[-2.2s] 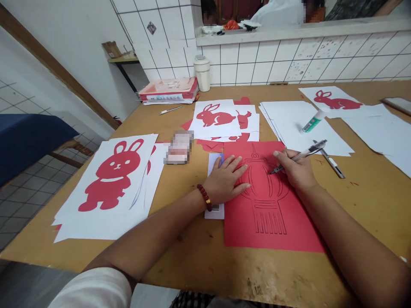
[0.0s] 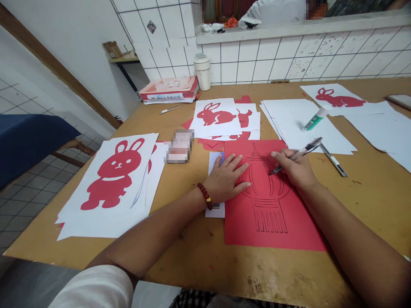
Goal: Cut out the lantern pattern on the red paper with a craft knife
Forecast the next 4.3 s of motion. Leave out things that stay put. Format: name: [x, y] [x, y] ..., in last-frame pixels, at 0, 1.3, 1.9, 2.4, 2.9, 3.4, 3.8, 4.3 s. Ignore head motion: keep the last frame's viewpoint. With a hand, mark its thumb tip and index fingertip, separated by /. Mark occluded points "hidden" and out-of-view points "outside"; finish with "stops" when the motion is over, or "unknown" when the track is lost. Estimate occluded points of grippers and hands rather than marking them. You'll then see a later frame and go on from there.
pen-style craft knife: [296, 156] [302, 155] [305, 164] [304, 164] stops
right hand: [269, 152]/[288, 167] [275, 150]/[287, 166] [278, 155]/[291, 173] [274, 157]/[289, 174] [273, 157]/[289, 175] stops

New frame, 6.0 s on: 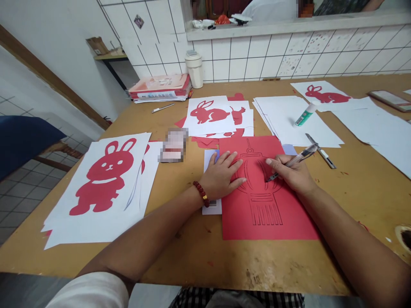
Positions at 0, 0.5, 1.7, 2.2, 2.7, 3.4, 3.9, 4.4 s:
pen-style craft knife: [292, 162] [290, 163] [290, 166] [289, 167] [298, 159] [299, 156] [301, 142] [292, 145]
right hand: [265, 160]/[283, 174] [263, 162]/[281, 176] [262, 166]/[278, 179] [262, 167]/[276, 181] [272, 154]/[281, 171] [276, 145]/[284, 161] [282, 129]/[284, 147] [271, 136]/[277, 151]

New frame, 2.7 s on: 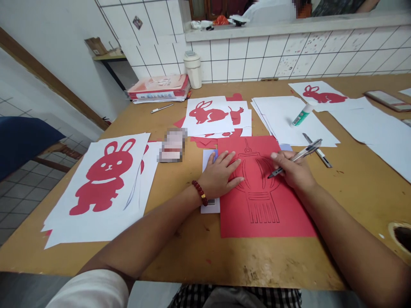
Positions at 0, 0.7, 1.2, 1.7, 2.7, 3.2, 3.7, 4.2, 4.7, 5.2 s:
pen-style craft knife: [295, 158] [295, 155] [297, 142] [289, 145] [283, 146] stops
right hand: [269, 154]/[278, 170] [273, 145]/[282, 161] [279, 129]/[281, 147] [268, 136]/[274, 151] [263, 140]/[272, 153] [262, 141]/[273, 154] [264, 141]/[274, 154] [264, 142]/[275, 155] stops

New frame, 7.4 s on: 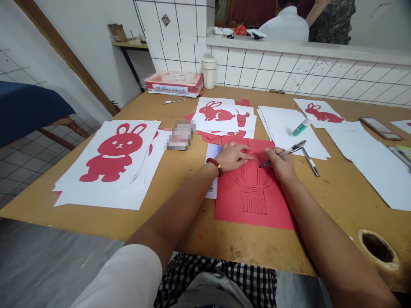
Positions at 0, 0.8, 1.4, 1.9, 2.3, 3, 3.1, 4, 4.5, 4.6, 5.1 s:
pen-style craft knife: [283, 154] [282, 154] [283, 156] [282, 156] [282, 156] [285, 159] [284, 159] [283, 160] [283, 161] [282, 161] [291, 163]
right hand: [263, 149]/[274, 162] [263, 151]/[275, 163] [262, 152]/[275, 164] [262, 153]/[276, 164] [261, 153]/[275, 164] [263, 154]/[276, 168] [263, 154]/[275, 168] [260, 156]/[273, 169] [260, 157]/[275, 170] [260, 157]/[275, 170] [271, 154]/[279, 170]

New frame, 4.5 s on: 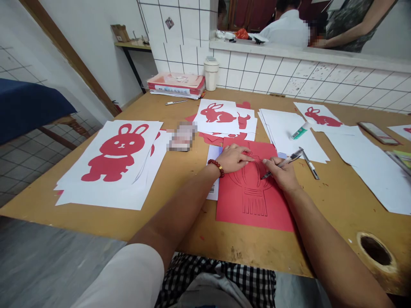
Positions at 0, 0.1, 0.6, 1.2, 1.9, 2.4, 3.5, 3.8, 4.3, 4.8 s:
pen-style craft knife: [283, 163] [283, 163] [292, 165] [287, 166] [286, 167] [285, 167] [285, 169] stops
right hand: [261, 159]/[275, 172] [261, 159]/[275, 172] [272, 156]/[280, 172] [265, 160]/[277, 175] [265, 160]/[276, 174] [265, 160]/[277, 176] [265, 161]/[276, 177] [265, 163]/[276, 178] stops

